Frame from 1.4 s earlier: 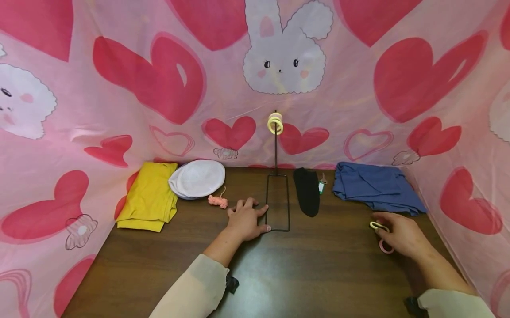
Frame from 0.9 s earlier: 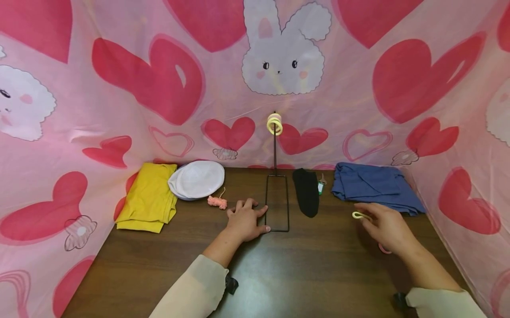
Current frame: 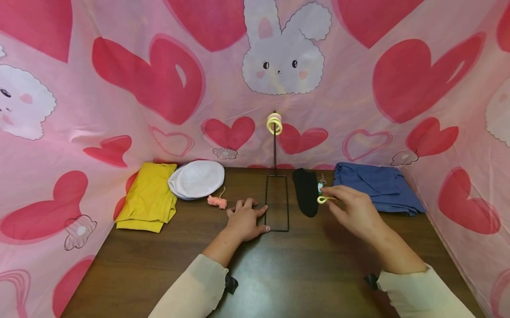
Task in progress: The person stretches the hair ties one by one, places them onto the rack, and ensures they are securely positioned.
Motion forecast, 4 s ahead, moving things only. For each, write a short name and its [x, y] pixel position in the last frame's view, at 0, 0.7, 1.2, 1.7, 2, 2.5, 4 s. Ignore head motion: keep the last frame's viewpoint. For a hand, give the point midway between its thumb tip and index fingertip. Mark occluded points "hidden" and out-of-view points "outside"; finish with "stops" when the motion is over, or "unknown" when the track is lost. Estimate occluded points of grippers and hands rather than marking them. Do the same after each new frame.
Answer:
yellow hair tie: [325, 200] [303, 184] [291, 173] [280, 167] [280, 162] [279, 143] [275, 130]
right hand: [326, 199] [303, 184] [291, 173] [281, 167] [280, 162] [278, 144] [295, 159]

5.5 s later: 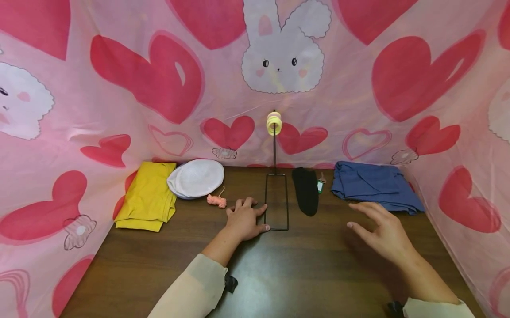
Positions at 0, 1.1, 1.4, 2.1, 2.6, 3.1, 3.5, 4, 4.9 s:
pink hair tie: hidden [385, 244] [385, 244] [374, 236] [352, 226] [336, 216] [321, 208] [304, 191] [280, 168]
right hand: [352, 217] [378, 241] [383, 245] [373, 235] [353, 224] [337, 213] [324, 206] [305, 190] [282, 167]

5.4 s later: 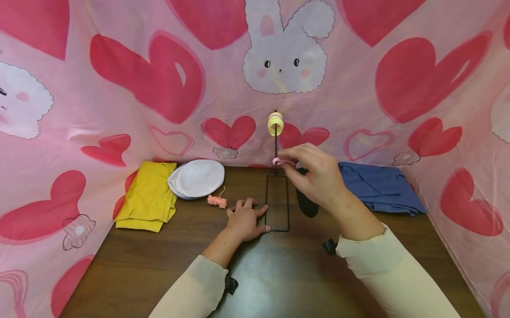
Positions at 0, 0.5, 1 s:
pink hair tie: [280, 162] [279, 142] [278, 128]
right hand: [280, 162] [279, 145] [278, 134]

